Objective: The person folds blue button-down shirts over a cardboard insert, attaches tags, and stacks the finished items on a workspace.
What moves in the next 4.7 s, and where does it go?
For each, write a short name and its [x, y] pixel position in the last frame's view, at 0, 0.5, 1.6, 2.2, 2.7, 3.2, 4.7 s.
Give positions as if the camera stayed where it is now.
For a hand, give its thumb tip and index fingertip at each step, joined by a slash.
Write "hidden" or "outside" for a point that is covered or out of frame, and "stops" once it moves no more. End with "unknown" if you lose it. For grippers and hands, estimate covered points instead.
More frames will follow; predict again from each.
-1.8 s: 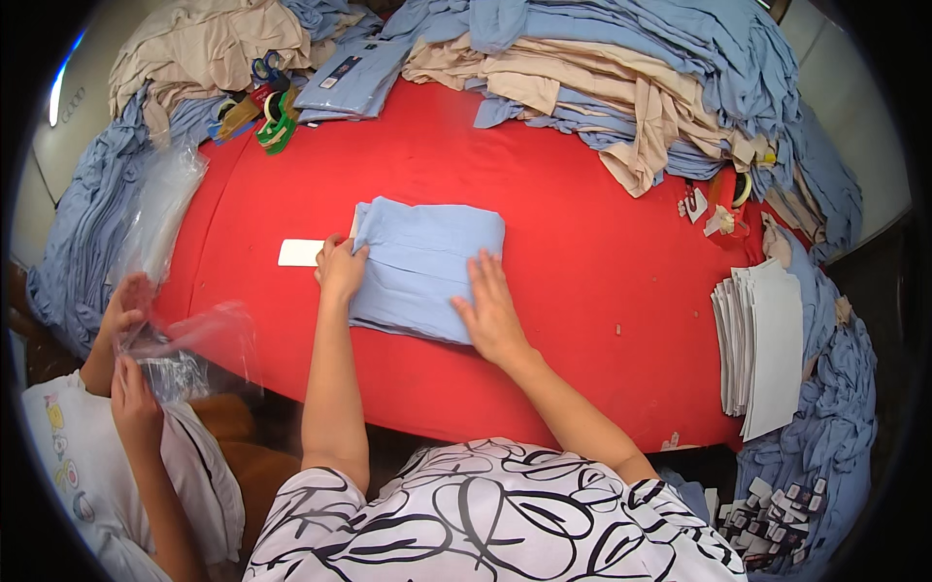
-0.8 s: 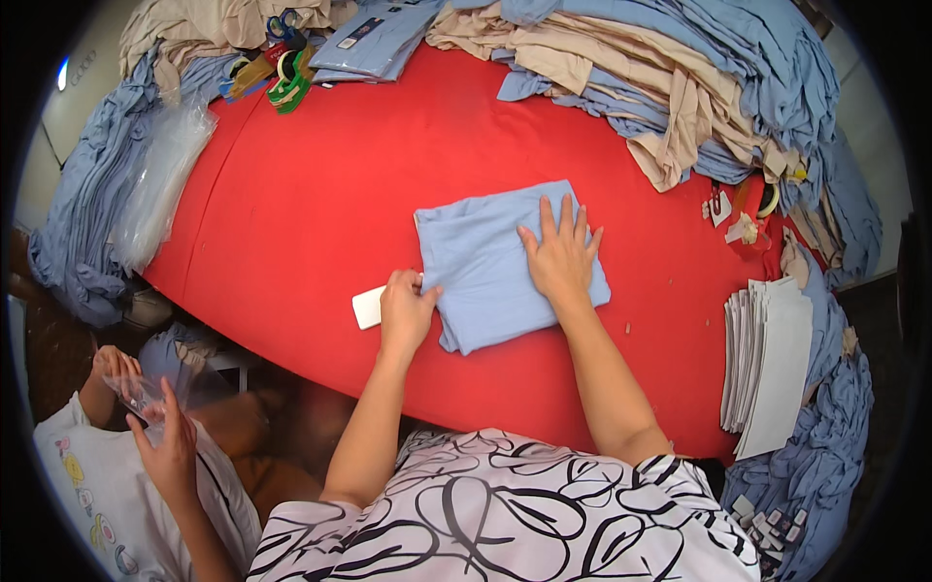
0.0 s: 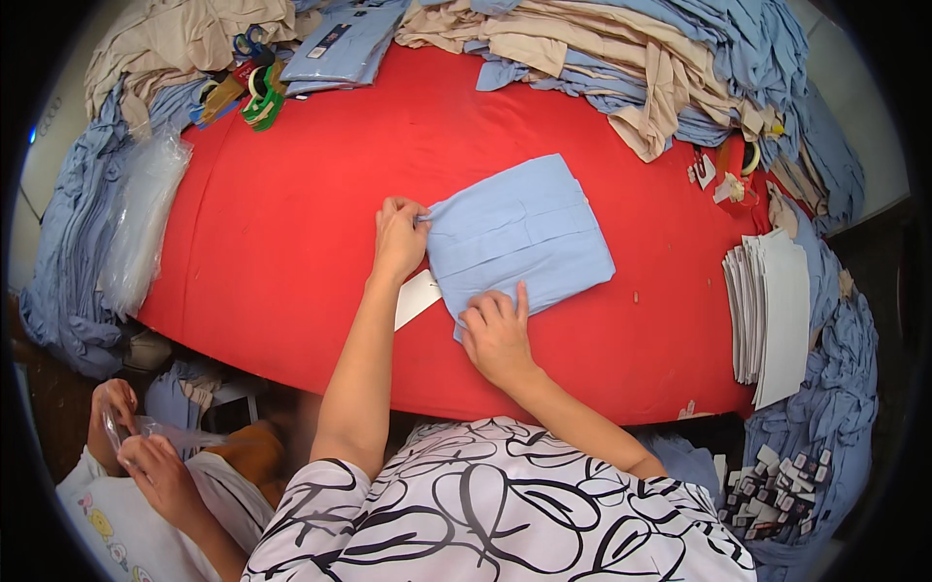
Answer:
light blue button-down shirt: [518, 244] [527, 244] [549, 304] [551, 306] stops
left hand: [422, 219]/[420, 210] [436, 273]/[437, 252] [504, 249]/[496, 238] [513, 330]/[525, 303] [504, 288]/[513, 267] [508, 219]/[498, 206] [499, 267]/[479, 253]
right hand: [465, 332]/[465, 317] [573, 335]/[562, 320] [578, 269]/[591, 244] [567, 307]/[569, 278] [598, 227]/[595, 217] [603, 224]/[604, 216] [583, 308]/[591, 278]

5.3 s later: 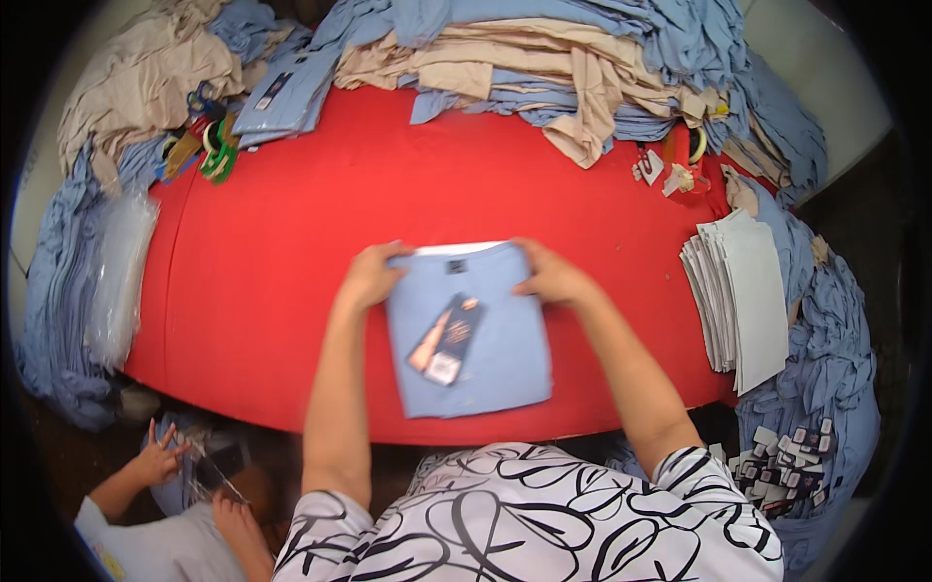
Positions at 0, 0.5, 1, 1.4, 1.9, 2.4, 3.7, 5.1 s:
light blue button-down shirt: [466, 330] [221, 370] [202, 342] stops
light blue button-down shirt: hidden hidden outside outside [530, 115] [438, 320] [465, 295] [465, 295]
red tape dispenser: [684, 162] [684, 162] [684, 162] [684, 162] [684, 162] [684, 162] [705, 173] [710, 161]
small red thread snips with white card: [647, 166] [647, 166] [647, 166] [647, 166] [647, 166] [647, 166] [641, 156] [678, 168]
left hand: [386, 277]/[393, 254] [170, 334]/[177, 317] [432, 241]/[429, 214] [586, 237]/[587, 212] [443, 186]/[466, 170] [447, 379]/[416, 366] [641, 191]/[637, 161] [640, 196]/[625, 159]
right hand: [500, 293]/[498, 241] [261, 326]/[255, 273] outside [653, 2]/outside [565, 318]/[550, 306] [509, 301]/[519, 281] [686, 183]/[711, 196] [670, 191]/[679, 184]

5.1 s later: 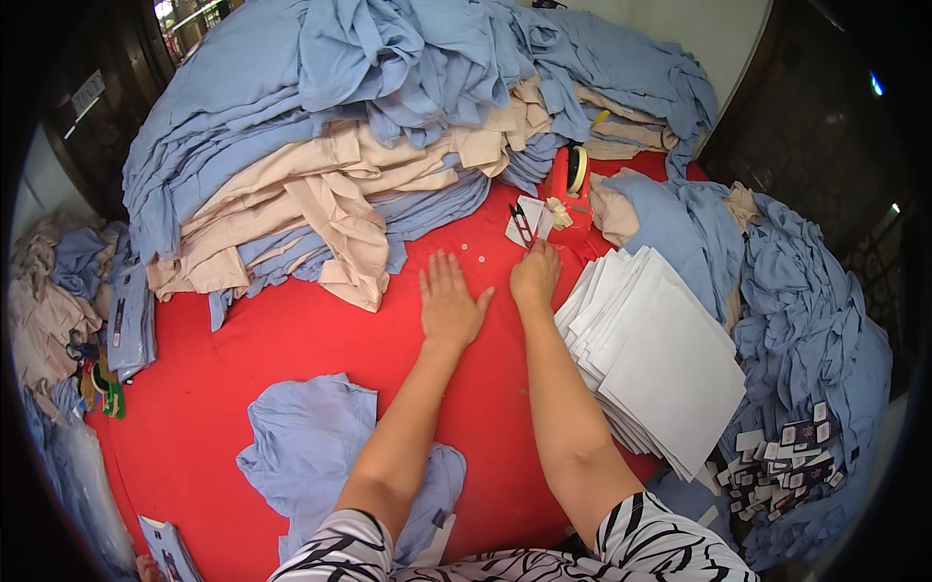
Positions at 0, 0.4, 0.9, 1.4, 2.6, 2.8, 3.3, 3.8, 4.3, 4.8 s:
light blue button-down shirt: [338, 466] [338, 466] [338, 466] [338, 466] [326, 536] [327, 535] [320, 537] [379, 476] [341, 571] [319, 520]
stack of white cardboard sheets: [652, 356] [652, 356] [644, 353] [634, 345] [637, 331] stops
left hand: [483, 288]/[448, 252] [515, 247]/[502, 203] [538, 306]/[519, 279] [620, 372]/[573, 367] [244, 552]/[243, 538] [310, 571]/[304, 566] [250, 541]/[250, 533] [361, 560]/[362, 552] outside/[320, 573] outside/[222, 558]
right hand: [523, 259]/[534, 240] [517, 248]/[534, 228] [596, 417]/[627, 366] [679, 378]/[717, 360] [405, 498]/[399, 452] [509, 571]/[512, 550] [428, 539]/[414, 528] [507, 470]/[515, 451] [427, 557]/[397, 545] [514, 437]/[500, 413]

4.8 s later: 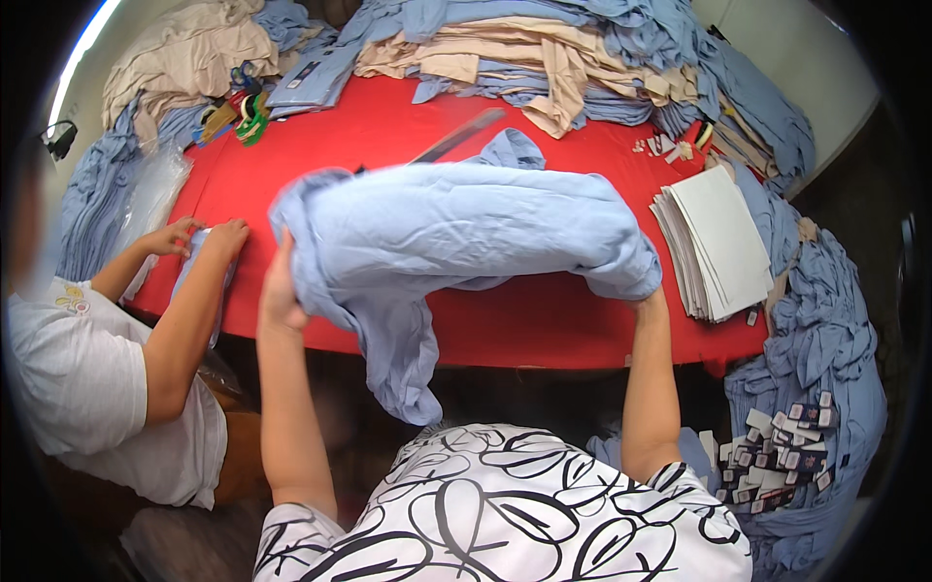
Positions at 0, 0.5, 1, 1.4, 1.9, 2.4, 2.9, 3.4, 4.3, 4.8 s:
light blue button-down shirt: [451, 233] [487, 264] [549, 139] [507, 123] [492, 243] [496, 255] [480, 242] [486, 226] [483, 239] [494, 235]
left hand: [283, 235]/[321, 230] [309, 268]/[328, 254] [251, 13]/[270, 12] [257, 159]/[255, 141] [356, 351]/[351, 332] [366, 283]/[350, 265] [372, 159]/[359, 145] [397, 113]/[390, 106] [384, 240]/[368, 220] [362, 273]/[341, 247]
right hand: [619, 252]/[611, 239] [727, 272]/[715, 253] [765, 71]/[760, 55] [765, 198]/[757, 169] [674, 337]/[673, 305] [626, 286]/[636, 269] [594, 156]/[605, 145] [620, 137]/[629, 136] [623, 250]/[642, 235] [676, 258]/[697, 239]

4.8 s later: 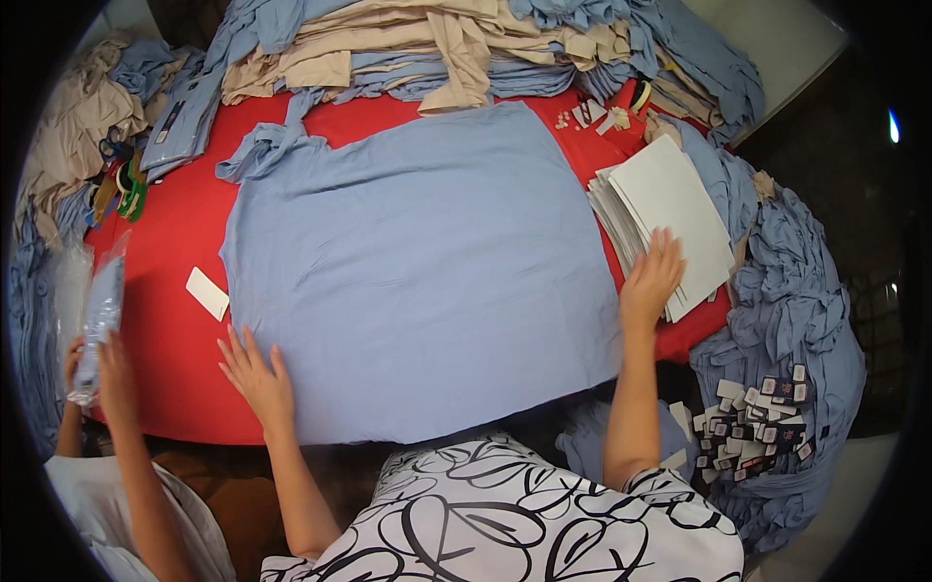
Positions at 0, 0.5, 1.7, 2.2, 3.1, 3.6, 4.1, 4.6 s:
light blue button-down shirt: [422, 276] [422, 276] [422, 276] [422, 276] [422, 276] [422, 276] [372, 292] [408, 298]
cardboard insert sheet: [674, 218] [672, 224] [276, 309] [271, 308] [287, 300] [230, 322] stops
left hand: [276, 348]/[246, 326] [314, 348]/[280, 322] [242, 366]/[239, 359] [290, 300]/[261, 279] [308, 288]/[277, 267] [319, 298]/[276, 271] [317, 306]/[286, 283] [268, 304]/[247, 283]
right hand: [628, 259]/[653, 234] [649, 237]/[656, 219] [295, 244]/[280, 238] [295, 243]/[273, 236] [397, 317]/[396, 279] [331, 278]/[328, 258] [256, 245]/[246, 249] [266, 272]/[247, 264]

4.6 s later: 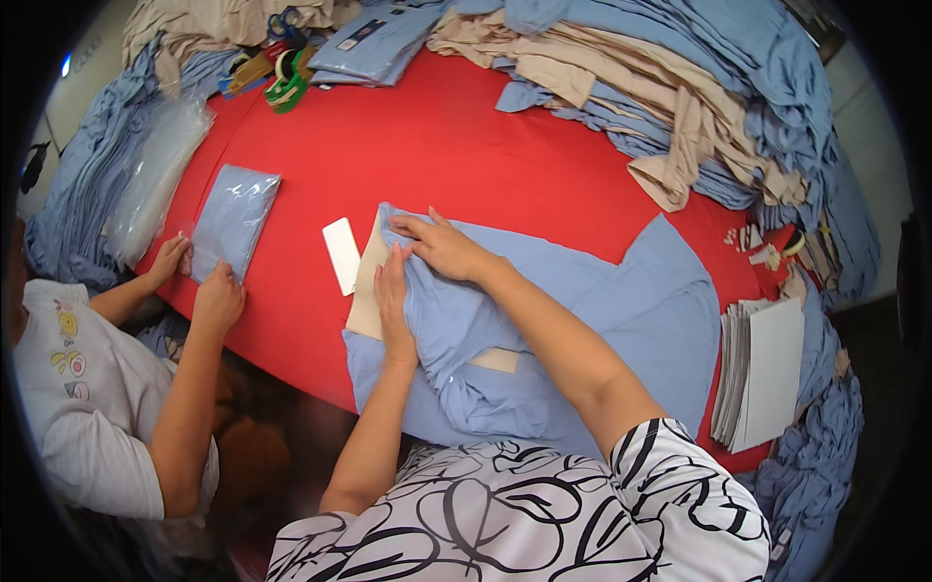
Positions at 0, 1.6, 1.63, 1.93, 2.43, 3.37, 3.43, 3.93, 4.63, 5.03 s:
light blue button-down shirt: [546, 335] [560, 367] [559, 367] [546, 371] [545, 378] [543, 363] [543, 365] [541, 366] [560, 319] [580, 318]
left hand: [416, 282]/[403, 252] [417, 323]/[416, 312] [418, 322]/[418, 311] [417, 325]/[418, 316] [417, 323]/[420, 316] [432, 320]/[420, 313] [433, 322]/[420, 315] [421, 345]/[418, 317] [411, 289]/[404, 270] [402, 263]/[395, 252]
right hand: [421, 245]/[402, 227] [535, 406]/[546, 382] [517, 414]/[527, 391] [600, 443]/[612, 435] [610, 424]/[617, 416] [616, 325]/[616, 314] [584, 334]/[592, 315] [451, 463]/[441, 437] [631, 429]/[647, 423] [725, 320]/[729, 319]

